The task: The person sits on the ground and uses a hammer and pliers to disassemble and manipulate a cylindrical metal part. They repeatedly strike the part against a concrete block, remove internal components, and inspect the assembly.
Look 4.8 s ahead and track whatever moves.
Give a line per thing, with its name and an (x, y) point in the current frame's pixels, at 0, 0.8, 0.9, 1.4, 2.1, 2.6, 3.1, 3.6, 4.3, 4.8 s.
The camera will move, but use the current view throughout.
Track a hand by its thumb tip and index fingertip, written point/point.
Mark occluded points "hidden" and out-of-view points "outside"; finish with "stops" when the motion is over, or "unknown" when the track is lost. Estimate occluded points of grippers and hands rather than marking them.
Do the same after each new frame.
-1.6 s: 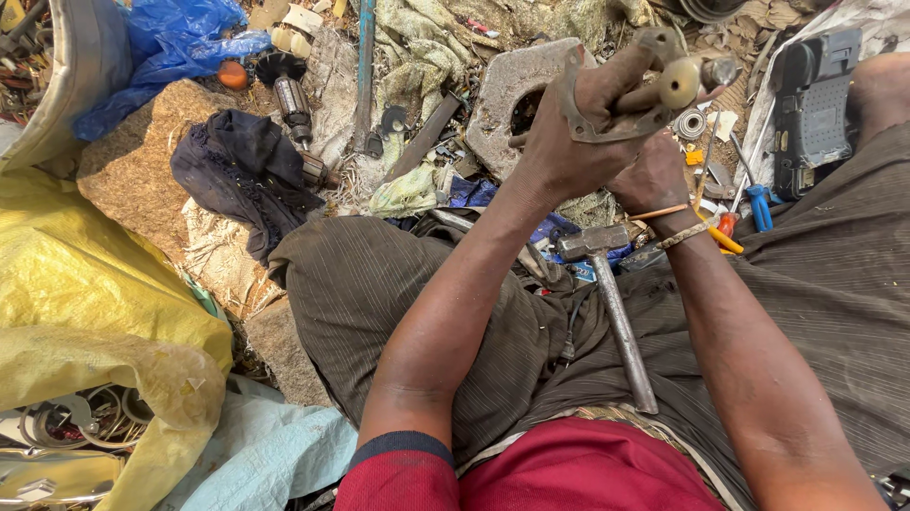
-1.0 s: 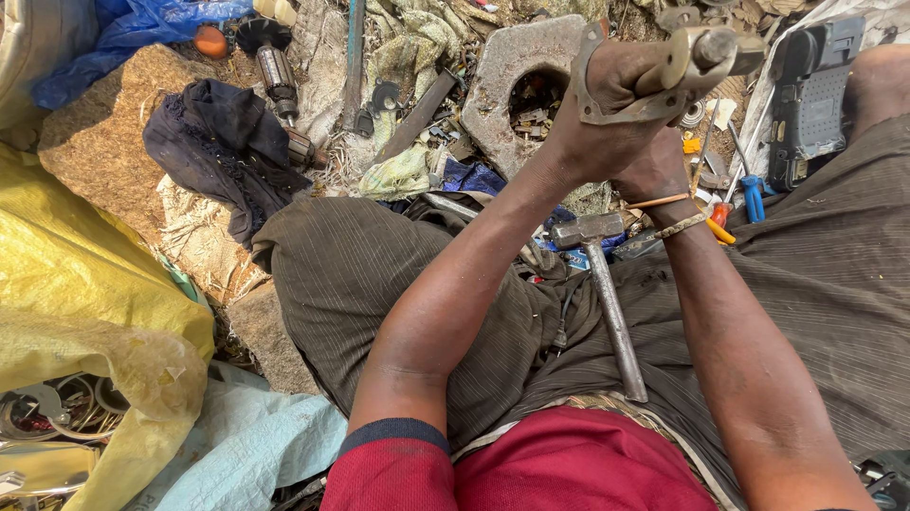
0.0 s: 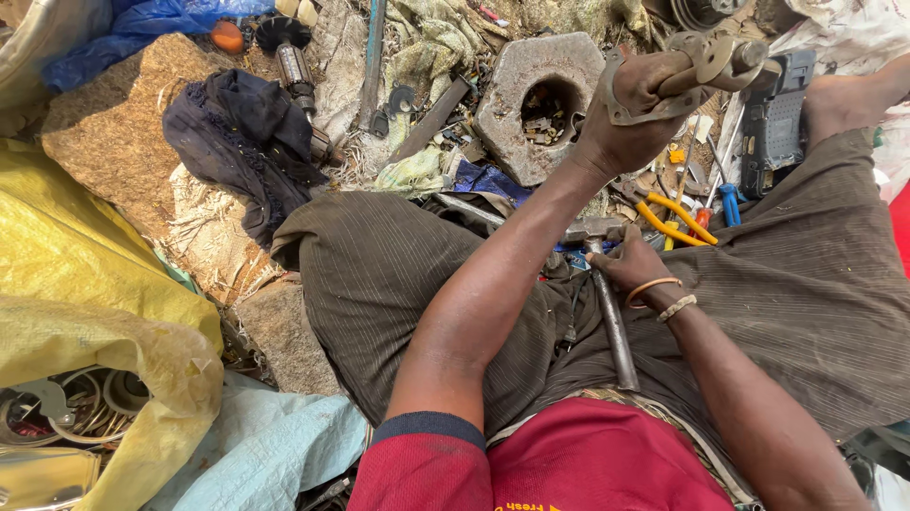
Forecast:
steel-handled hammer: (606, 291) (880, 406) (880, 201) (832, 138) (858, 102) (879, 74) (625, 286) (626, 304) stops
long metal rod with disc collar: (668, 88) (736, 95) (731, 95) (734, 96) (706, 98) (649, 99) (565, 21) (404, 4) (413, 81) (413, 81)
flat metal flange ring: (643, 97) (739, 91) (738, 90) (754, 84) (715, 89) (660, 102) (547, 56) (390, 9) hidden hidden
cylindrical metal carburetor body: hidden (567, 128) (567, 128) (567, 128) (567, 128) (567, 128) (567, 128) (602, 150) outside outside
left hand: (703, 88)/(697, 87) (798, 86)/(758, 98) (799, 88)/(759, 97) (814, 109)/(786, 100) (779, 94)/(753, 96) (744, 74)/(730, 79) outside/(619, 24) outside (665, 261)/(701, 172) (680, 237)/(694, 168)
right hand: (584, 259)/(611, 243) (791, 296)/(767, 240) (785, 297)/(756, 239) (741, 315)/(711, 249) (790, 317)/(786, 265) (799, 245)/(825, 215) (593, 270)/(602, 271) (533, 198)/(577, 135) (703, 292)/(669, 215) (708, 230)/(670, 192)

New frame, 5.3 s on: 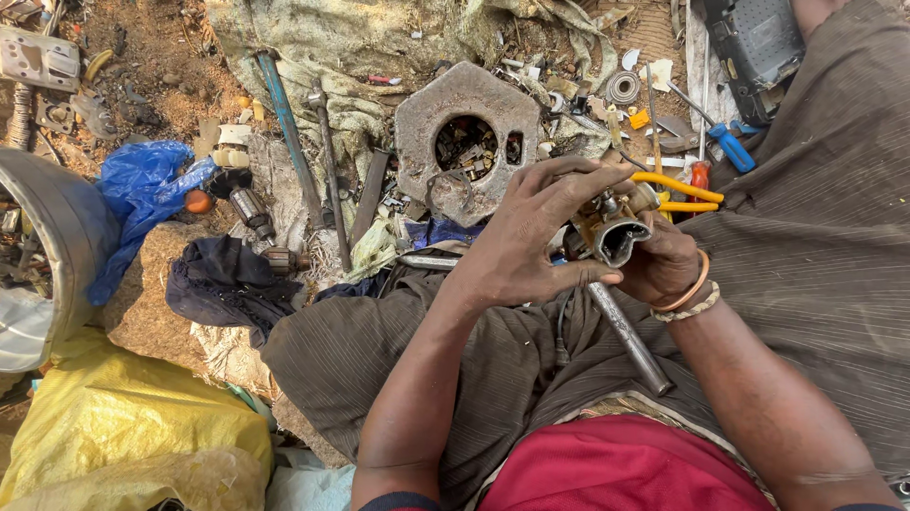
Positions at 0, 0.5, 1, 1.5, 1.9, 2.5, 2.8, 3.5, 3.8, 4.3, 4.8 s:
cylindrical metal carburetor body: (614, 230) (608, 222) (615, 212) (604, 212) (610, 209) (599, 214) (599, 215) (596, 214) (600, 209) (583, 198) (535, 148)
left hand: (611, 284)/(617, 173) (577, 200)/(581, 185) (568, 195)/(572, 185) (563, 179)/(561, 179) (558, 189)/(567, 175) (561, 190)/(557, 194) (559, 185)/(555, 186) (566, 190)/(568, 184) (568, 191)/(576, 172) (554, 187)/(558, 169) (503, 159)/(503, 146)
right hand: (647, 231)/(616, 186) (650, 224)/(582, 193) (649, 203)/(577, 203) (637, 201)/(574, 206) (641, 202)/(573, 210) (630, 209)/(569, 207) (634, 204)/(573, 211) (634, 202)/(577, 196) (629, 199)/(574, 198) (616, 178)/(569, 179) (542, 169)/(553, 127)

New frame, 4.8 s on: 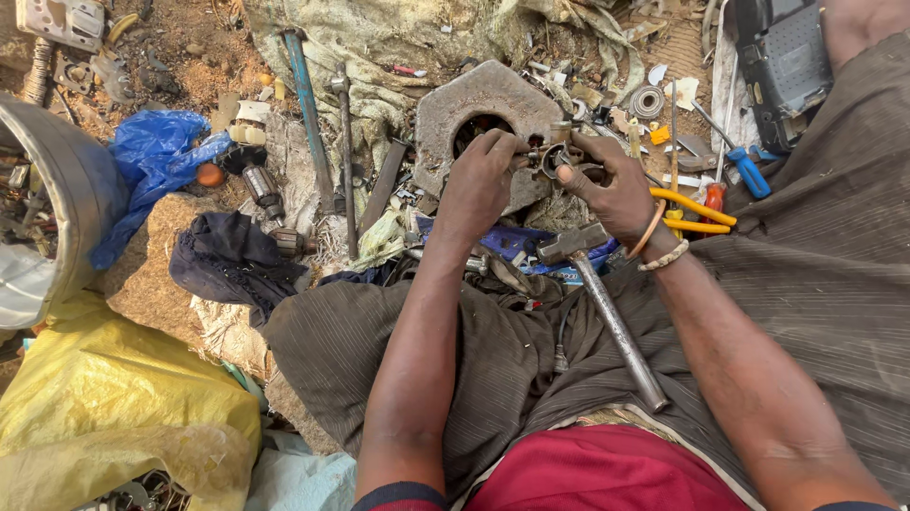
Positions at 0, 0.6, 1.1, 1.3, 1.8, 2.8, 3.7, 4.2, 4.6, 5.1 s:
long metal rod with disc collar: (347, 160) (347, 160) (347, 160) (347, 160) (356, 155) (669, 107) (617, 137) (600, 138) (605, 138) (626, 136)
cylindrical metal carburetor body: (556, 156) (531, 155) (525, 172) (533, 172) (549, 165) (528, 166) stops
left hand: (523, 163)/(524, 150) (524, 185)/(513, 182) (514, 203)/(501, 178) (518, 200)/(512, 185) (535, 210)/(529, 204) (516, 187)/(508, 170) (518, 191)/(510, 174) (522, 193)/(510, 173) (526, 192)/(510, 176) (521, 189)/(510, 194)
right hand: (560, 178)/(574, 137) (543, 150)/(532, 135) (541, 168)/(532, 156) (556, 121)/(552, 111) (347, 181)/(365, 158) (611, 112)/(640, 94) (558, 160)/(571, 148) (543, 164)/(557, 146) (543, 165)/(559, 148) (562, 157)/(582, 143)

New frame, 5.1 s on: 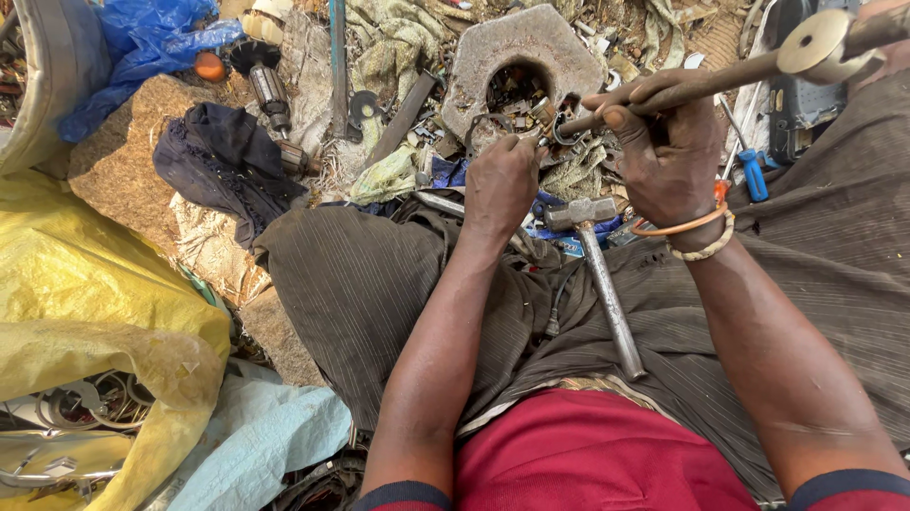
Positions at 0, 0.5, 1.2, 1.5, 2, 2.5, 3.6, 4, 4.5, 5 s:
steel-handled hammer: (600, 273) (600, 273) (600, 273) (601, 277) (735, 274) outside (615, 282) stops
long metal rod with disc collar: (690, 91) (672, 98) (653, 102) (642, 93) (648, 92) (653, 82) (615, 122) (723, 136) (734, 130) (691, 130)
left hand: (544, 148)/(529, 153) (547, 152)/(533, 149) (606, 119)/(584, 125) (606, 108)/(589, 125) (608, 101)/(591, 120) (605, 100)/(585, 123) (597, 131)/(592, 105) (545, 156)/(521, 154) stops
right hand: (611, 109)/(636, 97) (595, 115)/(619, 98) (584, 124)/(608, 102) (579, 225)/(627, 197) (719, 264)/(709, 243) outside (578, 144)/(597, 130) (646, 127)/(687, 127) (658, 121)/(702, 118) (618, 124)/(657, 125)

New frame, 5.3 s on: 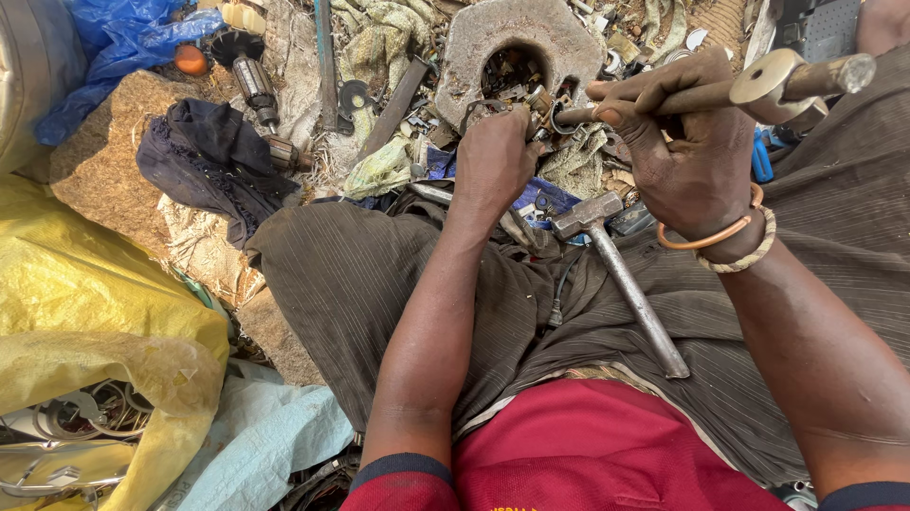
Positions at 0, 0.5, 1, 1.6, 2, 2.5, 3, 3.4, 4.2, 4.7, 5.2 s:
steel-handled hammer: (617, 268) (617, 268) (617, 268) (617, 268) (617, 268) (617, 268) (664, 283) outside (610, 256) (639, 281) (639, 281)
long metal rod with disc collar: (682, 102) (694, 106) (677, 114) (672, 89) (676, 95) (675, 98) (656, 87) (654, 84) (626, 113) (649, 128) (634, 107)
left hand: (545, 147)/(521, 145) (543, 142)/(522, 139) (542, 141)/(525, 133) (551, 151)/(528, 126) (626, 97)/(603, 100) (614, 89)/(592, 113) (610, 85)/(587, 107) (607, 82)/(577, 113) (607, 83)/(576, 113) (574, 120)/(547, 93) (525, 125)/(513, 129)
right hand: (609, 107)/(649, 103) (621, 101)/(668, 95) (612, 104)/(655, 105) (613, 91)/(647, 92) (603, 100)/(647, 98) (620, 181)/(665, 137) (645, 254)/(632, 240) outside (608, 208)/(634, 190) (602, 123)/(608, 112) (606, 100)/(609, 112)

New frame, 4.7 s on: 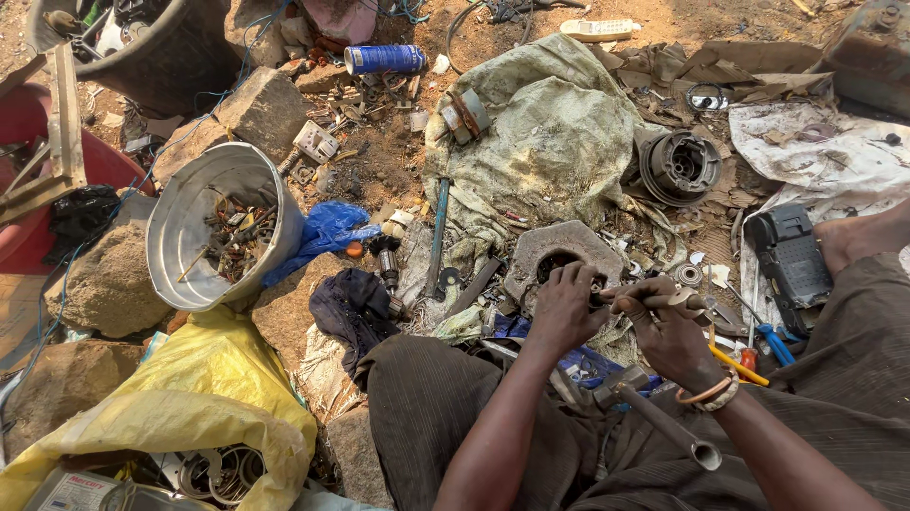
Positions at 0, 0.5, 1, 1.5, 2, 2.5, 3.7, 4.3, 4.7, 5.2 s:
long metal rod with disc collar: (647, 301) (651, 296) (670, 324) (674, 313) (678, 319) (674, 319) (741, 319) (709, 300) stops
cylindrical metal carburetor body: hidden (589, 299) (630, 295) (635, 299) (637, 298) (640, 294) (633, 326) (605, 328) hidden hidden
small round silver metal cap: hidden hidden hidden hidden hidden hidden (547, 290) (571, 310) (602, 300) (616, 283)
left hand: (610, 305)/(587, 285) (574, 309)/(565, 312) (595, 309)/(595, 300) (597, 308)/(595, 302) (599, 307)/(598, 312) (613, 314)/(602, 289) (546, 294)/(527, 301) (570, 329)/(554, 301) (593, 328)/(580, 293) (595, 304)/(583, 311)
right hand: (624, 303)/(628, 297) (634, 294)/(640, 304) (662, 286)/(633, 270) (656, 289)/(640, 275) (660, 285)/(652, 280) (665, 277)/(645, 286) (668, 332)/(669, 332) (573, 336)/(598, 306) (583, 314)/(604, 276) (606, 286)/(619, 264)

